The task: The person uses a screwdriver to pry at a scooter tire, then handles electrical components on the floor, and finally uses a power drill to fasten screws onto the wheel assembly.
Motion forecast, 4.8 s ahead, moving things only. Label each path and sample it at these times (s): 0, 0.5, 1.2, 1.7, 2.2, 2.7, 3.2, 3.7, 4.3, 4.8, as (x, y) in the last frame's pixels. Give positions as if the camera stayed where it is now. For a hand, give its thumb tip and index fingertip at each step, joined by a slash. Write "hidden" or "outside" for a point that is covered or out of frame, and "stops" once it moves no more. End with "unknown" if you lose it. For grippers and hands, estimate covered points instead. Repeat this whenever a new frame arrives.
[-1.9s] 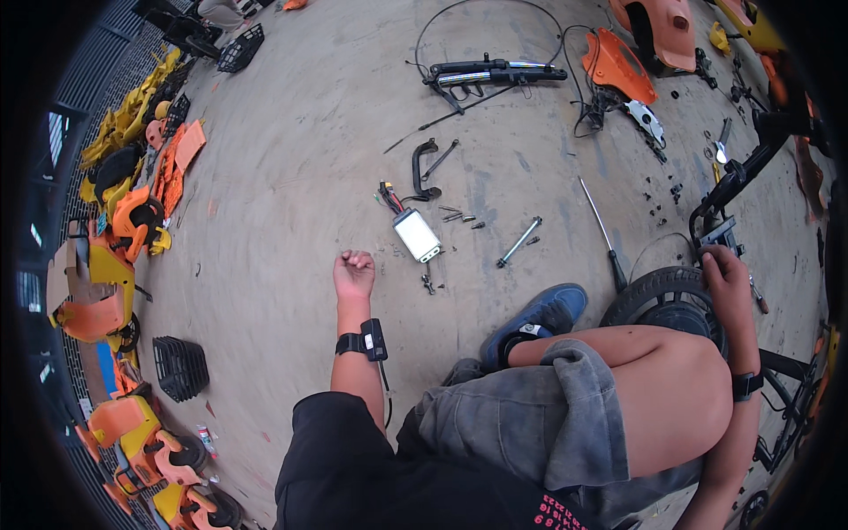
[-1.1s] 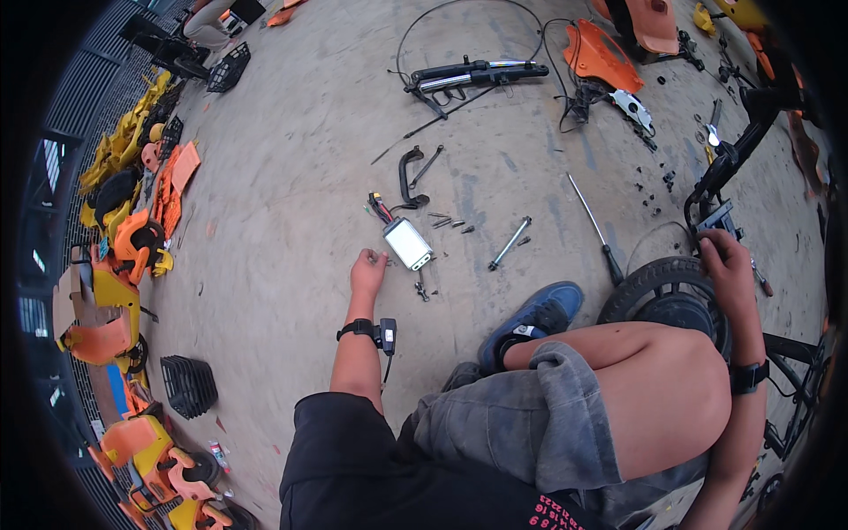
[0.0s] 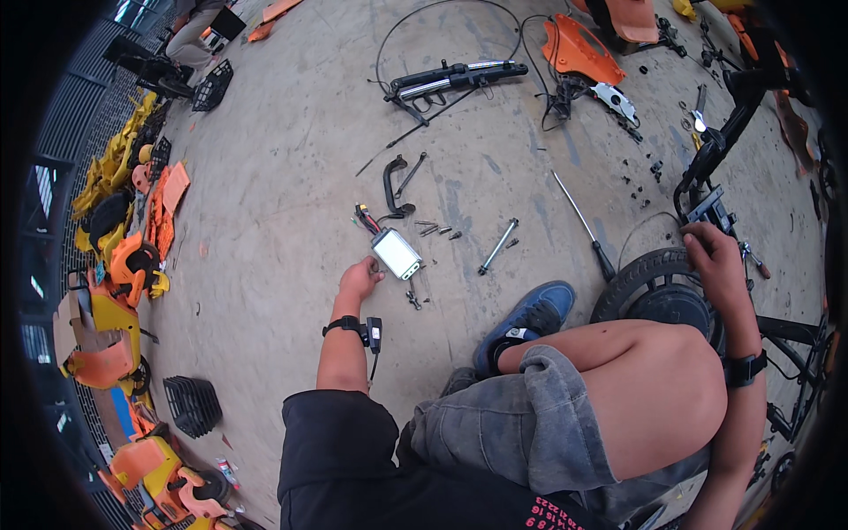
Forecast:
handful of small metal screws: (375, 266) (353, 284) (377, 270) (368, 283) (309, 292) (343, 293) (344, 293) (356, 292) (358, 303) (359, 314)
left hand: (383, 276)/(373, 268) (352, 272)/(355, 272) (387, 275)/(377, 269) (374, 269)/(375, 274) (307, 281)/(310, 286) (349, 287)/(352, 295) (344, 287)/(347, 291) (360, 288)/(360, 296) (359, 290)/(361, 295) (356, 303)/(357, 302)
right hand: (689, 240)/(684, 235) (689, 238)/(685, 235) (689, 243)/(685, 240) (688, 243)/(684, 240) (679, 251)/(674, 243) (680, 256)/(676, 247) stops

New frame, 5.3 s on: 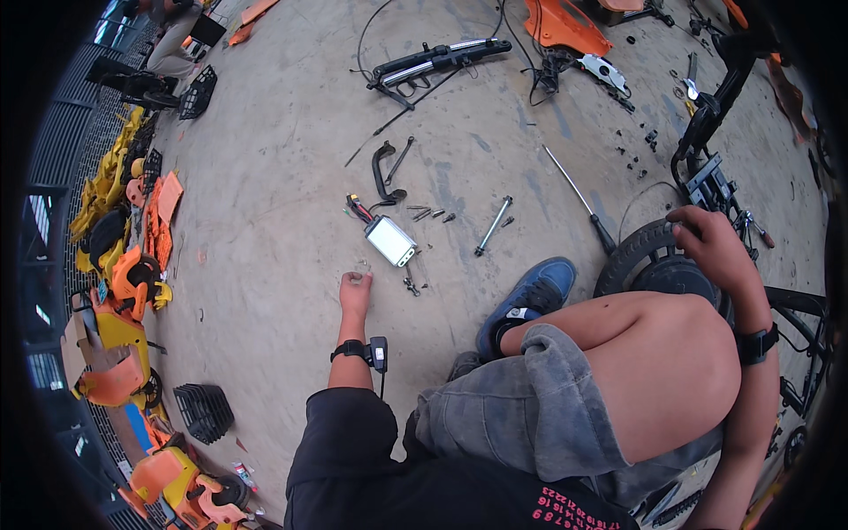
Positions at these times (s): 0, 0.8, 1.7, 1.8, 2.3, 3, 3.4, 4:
left hand: (370, 275)/(358, 278) (370, 272)/(361, 277) (335, 267)/(342, 264) (338, 257)/(346, 260) (364, 262)/(355, 267) (337, 267)/(343, 267) (373, 265)/(362, 268) (361, 260)/(360, 267)

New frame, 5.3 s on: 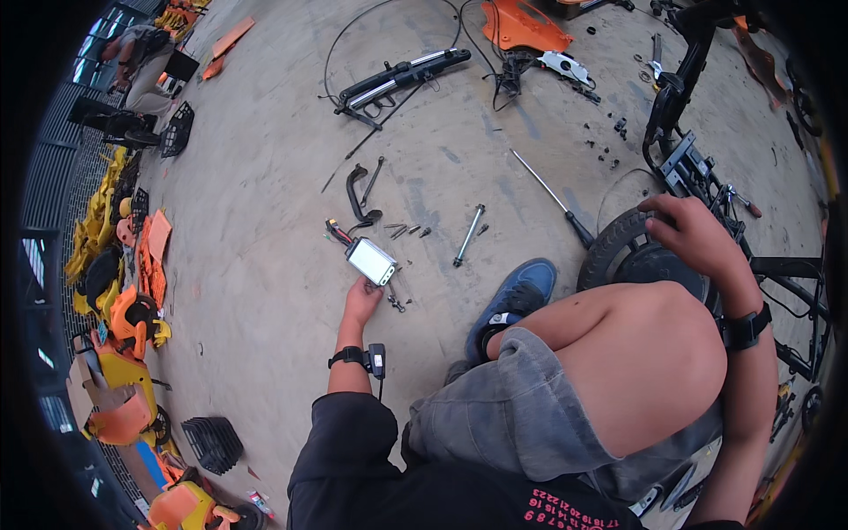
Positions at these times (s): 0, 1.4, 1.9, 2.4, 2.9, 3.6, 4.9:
handful of small metal screws: (370, 286) (375, 288) (348, 279) hidden hidden hidden (810, 260)
blue cordless power drill: hidden hidden hidden hidden (529, 517) (488, 484) hidden
left hand: (381, 287)/(375, 283) (385, 286)/(375, 283) (338, 258)/(344, 260) (393, 157)/(406, 147) (824, 194)/(825, 208) (777, 261)/(776, 276) unknown
right hand: (654, 225)/(647, 210) (654, 228)/(646, 209) (667, 226)/(660, 204) (754, 383)/(747, 375) (617, 506)/(610, 505) (460, 471)/(471, 484) unknown

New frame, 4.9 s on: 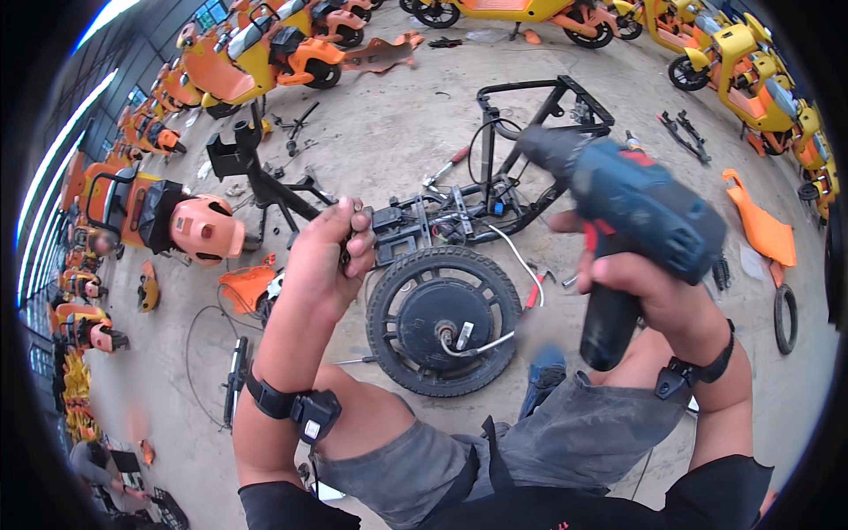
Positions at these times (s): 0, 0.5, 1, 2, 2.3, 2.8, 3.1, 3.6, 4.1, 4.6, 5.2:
handful of small metal screws: (347, 249) (391, 300) (401, 291) (410, 287) (434, 293) (435, 315) (439, 315) (436, 310) (433, 318) hidden hidden
blue cordless power drill: (625, 212) (458, 241) (378, 287) (392, 295) (398, 296) (398, 322) (397, 311) (386, 296) (386, 302) (380, 307) (375, 309)
left hand: (350, 194)/(360, 205) (377, 266)/(384, 266) (377, 266)/(395, 266) (391, 263)/(408, 271) (410, 274)/(424, 271) (426, 293)/(433, 288) (430, 292)/(435, 286) (430, 291)/(429, 289) (429, 296)/(426, 304) (356, 313)/(367, 314) (372, 325)/(379, 330)
right hand: (609, 263)/(586, 201) (457, 286)/(433, 259) (471, 307)/(444, 278) (478, 315)/(450, 289) (470, 312)/(453, 295) (472, 339)/(459, 314) (473, 334)/(461, 311) (462, 314)/(455, 308) (463, 321)/(459, 311) (455, 320)/(454, 313) (454, 316)/(452, 312)

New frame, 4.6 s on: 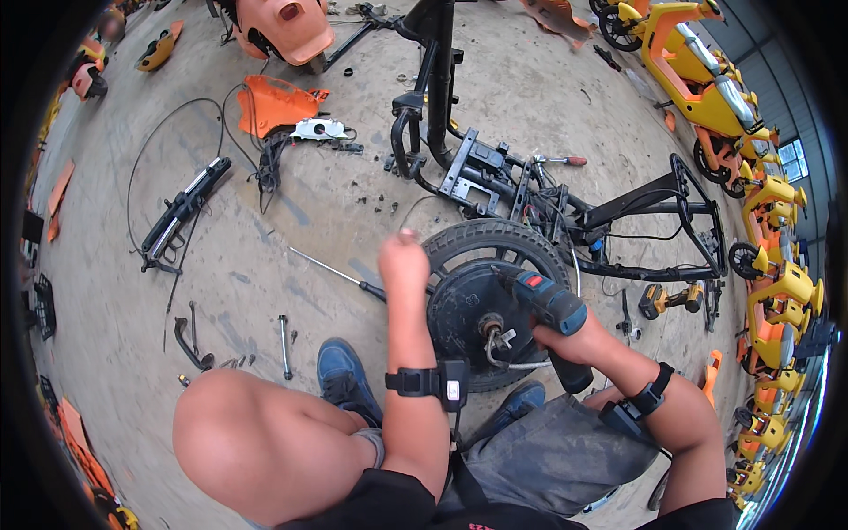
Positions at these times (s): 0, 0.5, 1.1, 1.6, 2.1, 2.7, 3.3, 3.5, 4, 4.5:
handful of small metal screws: hidden hidden hidden hidden hidden hidden hidden hidden (460, 270) (486, 292)
blue cordless power drill: (550, 303) (555, 303) (548, 307) (558, 297) (553, 301) (569, 292) (553, 321) (559, 300) (625, 303) (603, 321)
left hand: (407, 233)/(413, 241) (397, 250)/(397, 258) (405, 252)/(402, 259) (413, 251)/(407, 255) (410, 252)/(405, 256) (423, 246)/(418, 251) (410, 256)/(409, 263) (405, 253)/(405, 261) (455, 237)/(469, 233) (483, 255)/(498, 267)
right hand: (534, 334)/(534, 325) (538, 331)/(536, 324) (540, 336)/(542, 320) (544, 325)/(543, 316) (543, 335)/(546, 316) (561, 277)/(553, 270) (560, 297)/(537, 283) (568, 325)/(544, 281) (602, 341)/(593, 300) (580, 356)/(573, 336)

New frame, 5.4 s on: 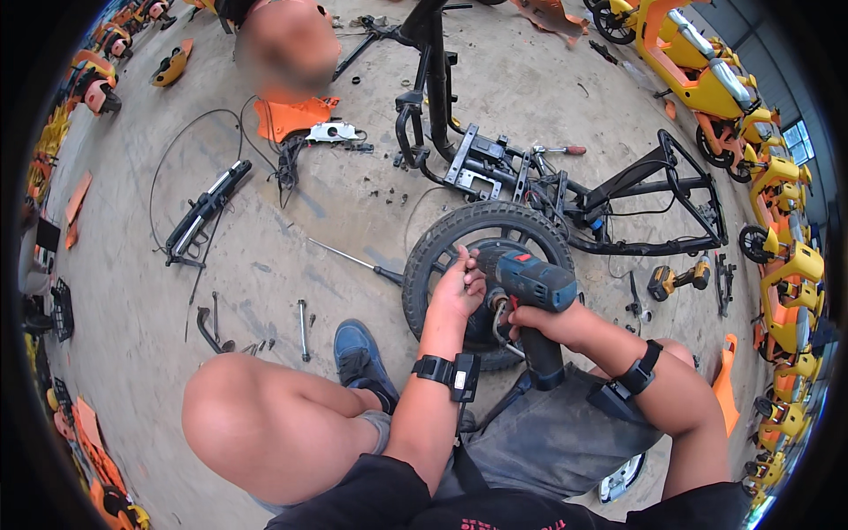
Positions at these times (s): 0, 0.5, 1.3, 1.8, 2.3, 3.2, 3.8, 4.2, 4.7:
blue cordless power drill: (533, 284) (520, 298) (514, 294) (517, 297) (502, 296) (512, 304) (525, 303) (526, 285) (546, 257)
scooter hub-motor wheel with black tire: (488, 289) (488, 289) (488, 289) (488, 289) (488, 289) (499, 286) (501, 284) (499, 284) (507, 284)
left hand: (458, 243)/(473, 249) (466, 260)/(476, 256) (459, 260)/(468, 261) (461, 269)/(472, 250) (415, 238)/(420, 236) (422, 232)/(419, 251) (424, 234)/(425, 249) (425, 233)/(428, 248) (435, 227)/(439, 241)
right hand: (510, 318)/(510, 307) (512, 329)/(512, 313) (507, 328)/(510, 305) (509, 330)/(511, 308) (501, 320)/(508, 304) (510, 327)/(512, 307) (540, 285)/(539, 277) (528, 269)/(531, 264) (546, 238)/(545, 234)

